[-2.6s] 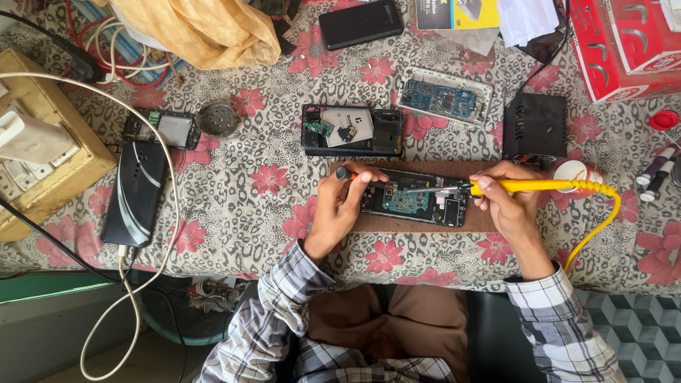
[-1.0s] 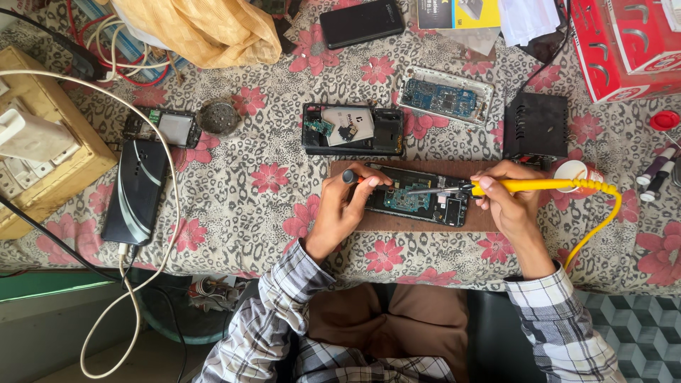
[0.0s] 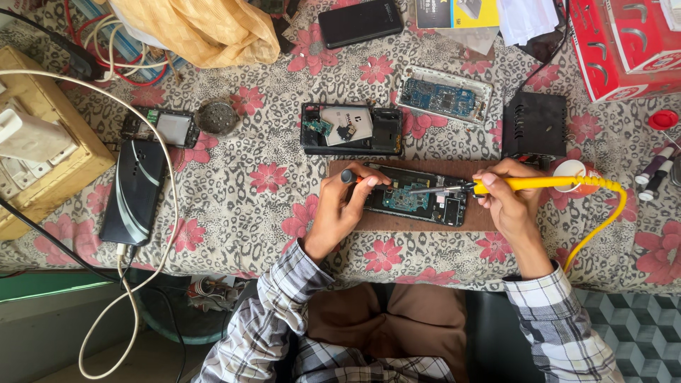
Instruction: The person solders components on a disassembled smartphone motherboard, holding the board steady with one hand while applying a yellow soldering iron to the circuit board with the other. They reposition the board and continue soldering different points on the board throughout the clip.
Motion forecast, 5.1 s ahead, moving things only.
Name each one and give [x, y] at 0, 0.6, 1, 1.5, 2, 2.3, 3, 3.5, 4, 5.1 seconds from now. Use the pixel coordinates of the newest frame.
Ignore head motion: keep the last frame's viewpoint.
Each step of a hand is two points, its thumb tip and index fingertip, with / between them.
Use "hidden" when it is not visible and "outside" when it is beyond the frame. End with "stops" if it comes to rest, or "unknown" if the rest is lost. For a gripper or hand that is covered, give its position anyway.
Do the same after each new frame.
right hand: [490, 177]/[489, 183] [498, 177]/[499, 184] [496, 179]/[498, 185] [494, 174]/[494, 181] [493, 181]/[493, 187] [493, 181]/[491, 187] [485, 183]/[480, 186] [479, 185]/[474, 186] [482, 182]/[476, 183] [488, 179]/[484, 184]

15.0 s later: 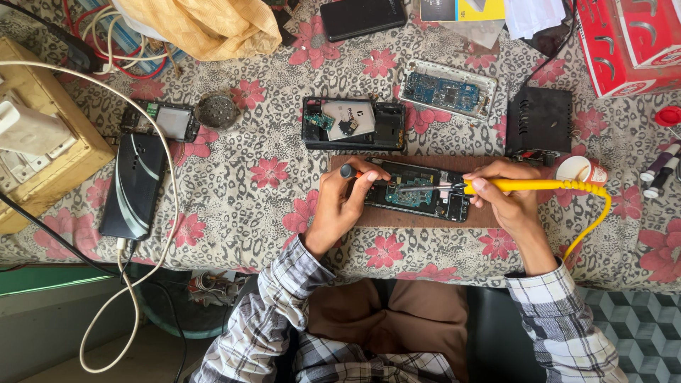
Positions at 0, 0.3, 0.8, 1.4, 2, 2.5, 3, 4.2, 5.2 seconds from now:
yellow soldering iron: [509, 185] [509, 185] [508, 184] [506, 185] [505, 186] [510, 185] [515, 184] [522, 183] [524, 182]
right hand: [479, 180]/[472, 180] [478, 180]/[471, 180] [478, 179]/[472, 179] [475, 181]/[469, 179] [475, 184]/[468, 181] [481, 181]/[474, 180] [486, 177]/[478, 181] [493, 176]/[489, 181] [496, 175]/[493, 182]

